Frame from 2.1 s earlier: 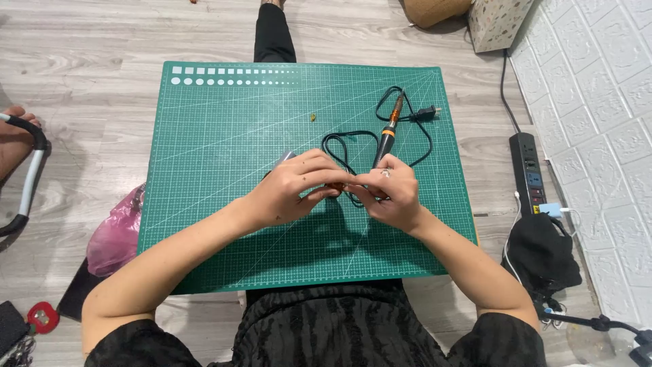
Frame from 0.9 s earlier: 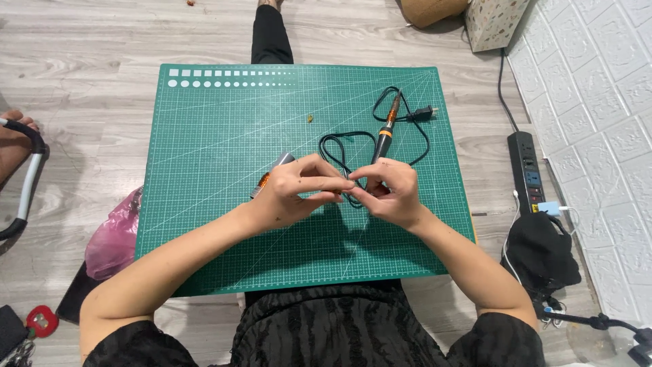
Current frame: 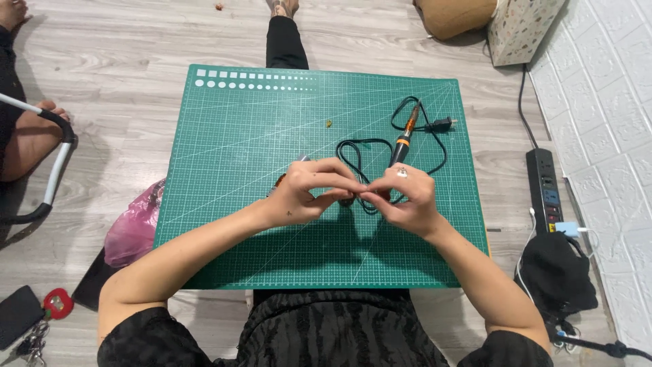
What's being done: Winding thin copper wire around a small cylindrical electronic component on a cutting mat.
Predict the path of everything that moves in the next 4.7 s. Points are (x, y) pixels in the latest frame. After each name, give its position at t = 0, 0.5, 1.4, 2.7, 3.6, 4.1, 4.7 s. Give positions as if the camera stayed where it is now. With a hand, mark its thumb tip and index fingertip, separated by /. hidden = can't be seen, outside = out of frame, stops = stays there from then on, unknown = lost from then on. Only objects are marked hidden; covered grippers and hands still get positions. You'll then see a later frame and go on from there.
left hand: (352, 191)/(364, 193) (355, 191)/(359, 189) (359, 201)/(361, 199) (357, 201)/(368, 196) (353, 200)/(361, 199) (362, 206)/(367, 203) (357, 201)/(364, 201)
right hand: (362, 192)/(365, 190) (360, 189)/(364, 190) (352, 203)/(352, 194) (353, 200)/(348, 191) (351, 206)/(354, 197) (355, 206)/(354, 195) (354, 208)/(348, 191)

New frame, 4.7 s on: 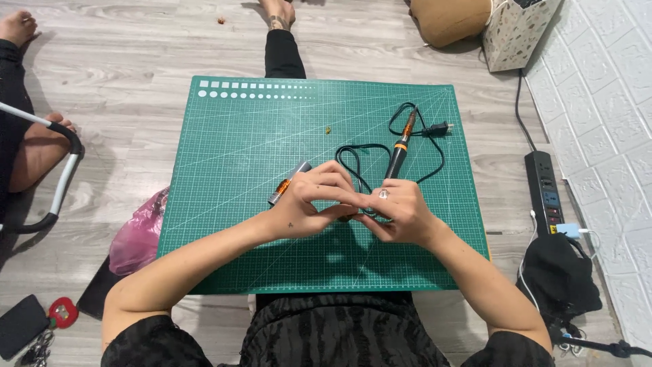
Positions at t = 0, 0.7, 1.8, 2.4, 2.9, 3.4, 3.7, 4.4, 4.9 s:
left hand: (357, 206)/(365, 206) (357, 205)/(364, 201) (354, 198)/(366, 200) (352, 199)/(367, 203) (356, 201)/(366, 192) (348, 193)/(365, 184) (356, 205)/(368, 190) (343, 198)/(357, 188) (353, 220)/(358, 215)
right hand: (355, 213)/(349, 196) (357, 205)/(351, 190) (362, 201)/(355, 193) (360, 206)/(354, 197) (363, 201)/(358, 198) (361, 194)/(361, 200) (360, 199)/(366, 202) (353, 197)/(353, 197) (355, 214)/(350, 201)

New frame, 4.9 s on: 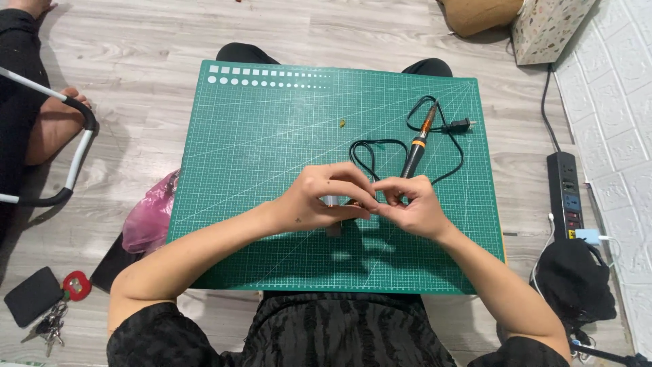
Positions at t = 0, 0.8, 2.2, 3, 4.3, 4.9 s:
brown cylindrical component with copper coils and pointed tip: (358, 207) (360, 206) (366, 194) (360, 213) (356, 180) (358, 196)
left hand: (369, 212)/(376, 208) (371, 206)/(375, 205) (375, 209)/(384, 182) (353, 216)/(366, 206) (362, 191)/(368, 191) (354, 207)/(376, 213)
right hand: (370, 206)/(366, 192) (364, 212)/(365, 202) (371, 200)/(375, 187) (371, 192)/(377, 193) (376, 193)/(372, 184) (375, 186)/(368, 189)

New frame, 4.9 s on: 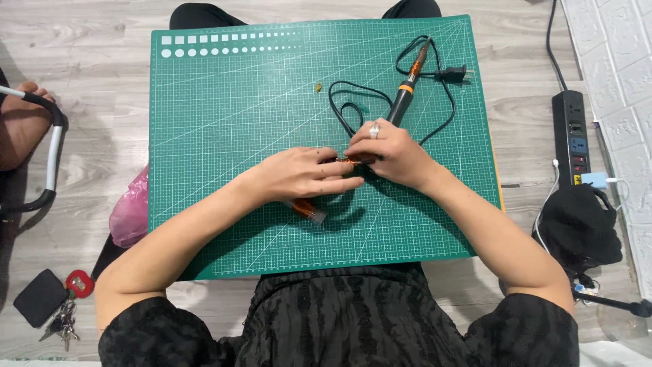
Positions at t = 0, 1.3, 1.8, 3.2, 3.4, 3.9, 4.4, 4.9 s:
brown cylindrical component with copper coils and pointed tip: (341, 161) (314, 195) (314, 195) (289, 229) (285, 198) (318, 137) (310, 114) (310, 114)
green cutting mat: (319, 142) (303, 151) (304, 138) (300, 110) stops
left hand: (334, 175)/(357, 179) (151, 189)/(148, 169) (160, 186)/(161, 168) (270, 234)/(279, 234) (266, 196)/(273, 193) (301, 140)/(305, 123) (231, 160)/(230, 149) (232, 336)/(232, 340)
right hand: (356, 148)/(349, 153) (456, 168)/(457, 138) (487, 156)/(473, 155) (333, 248)/(310, 235) (336, 232)/(312, 210) (359, 164)/(355, 150) (403, 287)/(413, 284) (416, 288)/(421, 288)

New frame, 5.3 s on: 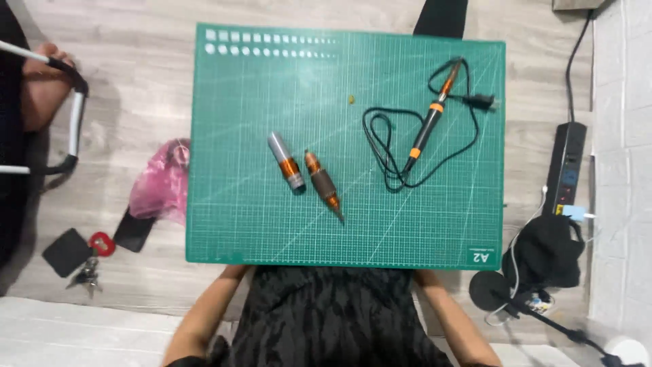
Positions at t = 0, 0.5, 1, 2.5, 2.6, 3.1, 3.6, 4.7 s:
brown cylindrical component with copper coils and pointed tip: (323, 183) (323, 183) (281, 193) (354, 143) (354, 144) (347, 146) (351, 144) (361, 143)
gray tube with copper winding: (286, 163) (286, 163) (238, 164) (280, 134) stops
left hand: (259, 311)/(258, 313) (261, 289)/(261, 289) (258, 229)/(281, 194) (350, 159)/(349, 137) (353, 161)/(350, 137) (349, 163)/(354, 137) (350, 158)/(355, 136) (356, 154)/(361, 138)
right hand: (429, 294)/(433, 294) (438, 302)/(442, 301) (441, 320)/(444, 318) (366, 157)/(360, 143) (366, 157)/(359, 141) (356, 159)/(358, 150) (357, 155)/(365, 163) (375, 138)/(372, 138)

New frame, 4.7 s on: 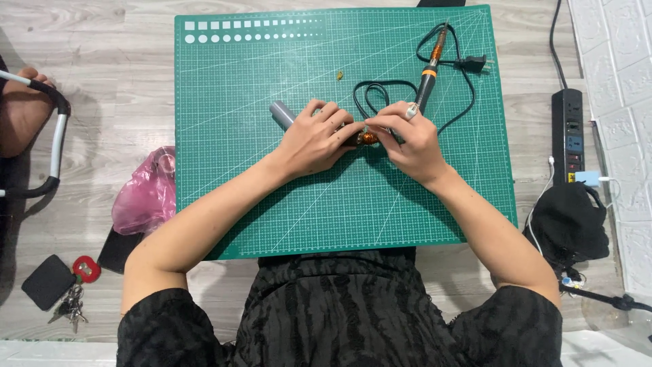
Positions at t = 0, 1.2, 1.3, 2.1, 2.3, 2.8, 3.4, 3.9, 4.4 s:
brown cylindrical component with copper coils and pointed tip: (360, 138) (338, 102) (338, 102) (345, 116) (345, 122) (345, 122) (351, 124) stops
left hand: (355, 141)/(359, 124) (338, 108)/(349, 75) (335, 105)/(347, 72) (357, 124)/(347, 92) (359, 128)/(344, 99) (358, 127)/(342, 104) (360, 130)/(356, 105) (357, 127)/(361, 112) (358, 132)/(363, 123)
right hand: (372, 122)/(370, 122) (363, 128)/(361, 97) (367, 123)/(356, 109) (365, 129)/(348, 114) (361, 133)/(343, 118) (369, 129)/(358, 122) (368, 126)/(367, 128) (371, 125)/(378, 124) (369, 127)/(366, 108)

